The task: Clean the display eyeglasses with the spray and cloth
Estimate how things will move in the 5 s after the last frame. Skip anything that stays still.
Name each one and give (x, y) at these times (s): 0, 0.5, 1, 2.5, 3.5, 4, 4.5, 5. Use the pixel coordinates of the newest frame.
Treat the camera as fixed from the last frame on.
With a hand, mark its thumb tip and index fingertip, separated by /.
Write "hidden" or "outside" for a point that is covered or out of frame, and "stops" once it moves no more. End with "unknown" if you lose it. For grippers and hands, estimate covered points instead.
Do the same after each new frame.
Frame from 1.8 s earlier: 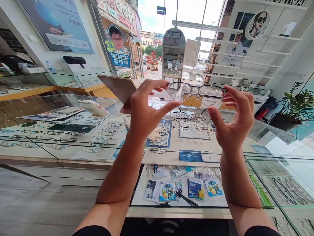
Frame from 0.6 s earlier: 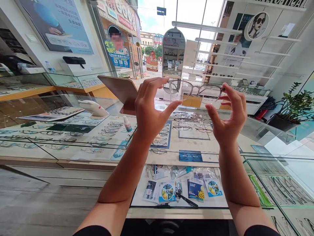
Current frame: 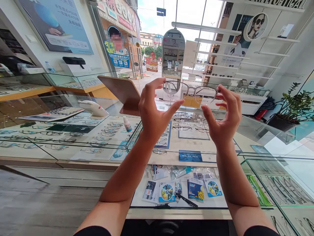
dark thin-rimmed eyeglasses: (190, 91) (190, 92) (191, 94) (196, 102) (194, 105) (193, 113) (194, 109) (226, 107)
left hand: (184, 101)/(167, 80) (185, 104)/(165, 82) (182, 101)/(165, 81) (186, 111)/(170, 86) (193, 116)/(187, 93) (192, 120)/(190, 95) (190, 117)/(186, 87) (191, 119)/(191, 117)
right hand: (203, 107)/(216, 87) (216, 104)/(218, 87) (220, 102)/(215, 94) (226, 102)/(220, 96) (204, 106)/(200, 106) (197, 114)/(195, 117) (197, 109)/(196, 111) (227, 104)/(227, 106)

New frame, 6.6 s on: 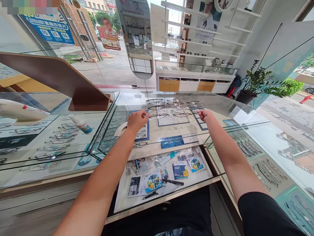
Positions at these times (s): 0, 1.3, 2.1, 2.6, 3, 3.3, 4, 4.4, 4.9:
dark thin-rimmed eyeglasses: hidden hidden (175, 118) (166, 131) (165, 133) (162, 130) (161, 132) (161, 132) (166, 129)
left hand: (147, 114)/(146, 118) (145, 116)/(145, 120) (154, 115)/(153, 120) (167, 132)/(166, 128) (167, 133)/(164, 131) (164, 130)/(161, 127) (164, 131)/(162, 128) (165, 131)/(161, 131) (159, 128)/(160, 127)

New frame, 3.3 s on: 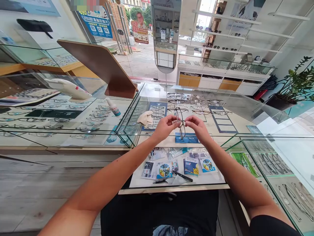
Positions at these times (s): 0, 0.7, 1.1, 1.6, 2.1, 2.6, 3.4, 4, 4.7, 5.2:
dark thin-rimmed eyeglasses: (181, 123) (180, 125) (179, 125) (185, 123) (185, 123) (187, 119) (199, 108) (213, 70) (216, 80) (188, 96)
small white spray bottle: (114, 108) (114, 108) (114, 108) (114, 108) (114, 108) (114, 108) (114, 108) (111, 105) (159, 74) (161, 92)
left hand: (184, 124)/(179, 121) (183, 125)/(180, 122) (184, 125)/(179, 124) (178, 121)/(178, 120) (167, 114)/(168, 110) (180, 125)/(183, 124) (176, 120)/(179, 117) (119, 108)/(108, 102) (142, 31)/(162, 82) (170, 70)/(168, 98)
right hand: (184, 122)/(186, 123) (181, 125)/(182, 126) (181, 126)/(182, 127) (185, 122)/(187, 124) (186, 122)/(187, 124) (190, 120)/(191, 121) (200, 110)/(201, 111) (215, 70)/(213, 77) (214, 77)/(212, 86) (190, 93)/(190, 99)

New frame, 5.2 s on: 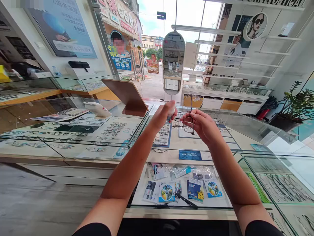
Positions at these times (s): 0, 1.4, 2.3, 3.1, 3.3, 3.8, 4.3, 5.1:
dark thin-rimmed eyeglasses: (189, 115) (193, 109) (194, 108) (201, 105) (206, 103) (192, 113) (201, 107) (204, 107)
small white spray bottle: (171, 113) hidden (131, 122) stops
beige cleaning cloth: (154, 133) (154, 133) (154, 134) (175, 116) (187, 114) (182, 116) (191, 122) (191, 130)
right hand: (190, 113)/(191, 117) (193, 107)/(192, 110) (195, 105)/(194, 109) (202, 102)/(200, 106) (209, 100)/(205, 104) (193, 110)/(191, 114) (204, 103)/(199, 107) (207, 103)/(202, 107)

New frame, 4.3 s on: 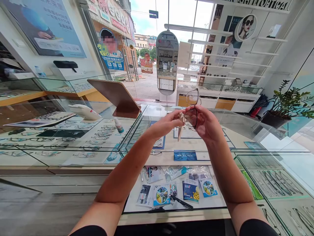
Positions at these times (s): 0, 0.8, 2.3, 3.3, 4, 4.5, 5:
dark thin-rimmed eyeglasses: (192, 108) (195, 108) (191, 109) (191, 108) (191, 106) (192, 97) (188, 101)
beige cleaning cloth: (181, 125) (183, 133) (186, 127) (187, 131) (186, 124) (185, 116) (178, 121)
left hand: (184, 124)/(189, 114) (184, 117)/(184, 125) (185, 114)/(178, 118) (192, 118)/(181, 116) (195, 120)/(192, 117) (194, 117)/(192, 106) (191, 121)/(188, 108)

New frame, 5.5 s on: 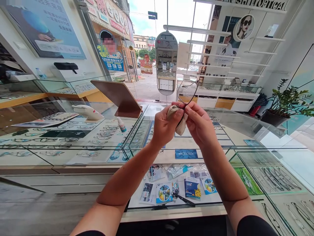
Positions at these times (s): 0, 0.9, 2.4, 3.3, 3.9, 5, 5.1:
dark thin-rimmed eyeglasses: (185, 103) (184, 103) (189, 103) (188, 108) (181, 115) (176, 133) (175, 134)
beige cleaning cloth: (178, 119) (178, 117) (186, 119) (172, 118) (170, 117) (171, 129) (171, 130)
left hand: (184, 109)/(184, 109) (187, 110)/(184, 109) (196, 121)/(191, 113) (170, 97)/(172, 110) (176, 101)/(176, 109) (178, 134)/(178, 129) (178, 135)/(179, 130)
right hand: (186, 106)/(186, 111) (185, 104)/(185, 111) (192, 103)/(191, 108) (191, 107)/(190, 111) (182, 112)/(181, 118) (177, 134)/(177, 138) (178, 136)/(176, 139)

